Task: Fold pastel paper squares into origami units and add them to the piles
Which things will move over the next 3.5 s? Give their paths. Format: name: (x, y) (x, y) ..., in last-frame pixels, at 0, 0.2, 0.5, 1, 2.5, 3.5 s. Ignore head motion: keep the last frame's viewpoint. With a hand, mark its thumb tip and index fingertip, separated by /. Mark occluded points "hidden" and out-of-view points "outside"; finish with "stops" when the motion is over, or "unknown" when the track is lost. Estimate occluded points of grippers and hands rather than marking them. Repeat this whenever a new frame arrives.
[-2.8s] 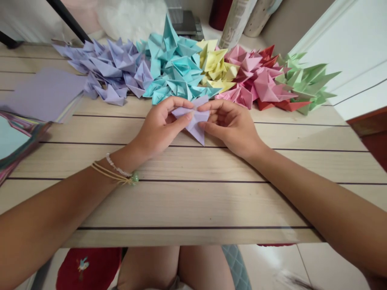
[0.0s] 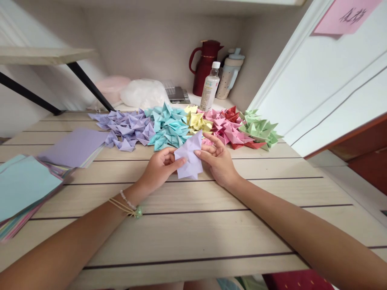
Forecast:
lavender folded paper: (189, 156) (195, 160) (195, 157) (184, 142) (174, 143) (183, 159)
left hand: (187, 161)/(183, 156) (188, 163)/(184, 153) (193, 175)/(188, 149) (180, 150)/(183, 153) (166, 141)/(168, 134) (183, 156)/(185, 151)
right hand: (199, 153)/(203, 136) (198, 154)/(203, 138) (200, 150)/(202, 145) (204, 143)/(203, 148) (197, 159)/(186, 148) (189, 169)/(189, 170)

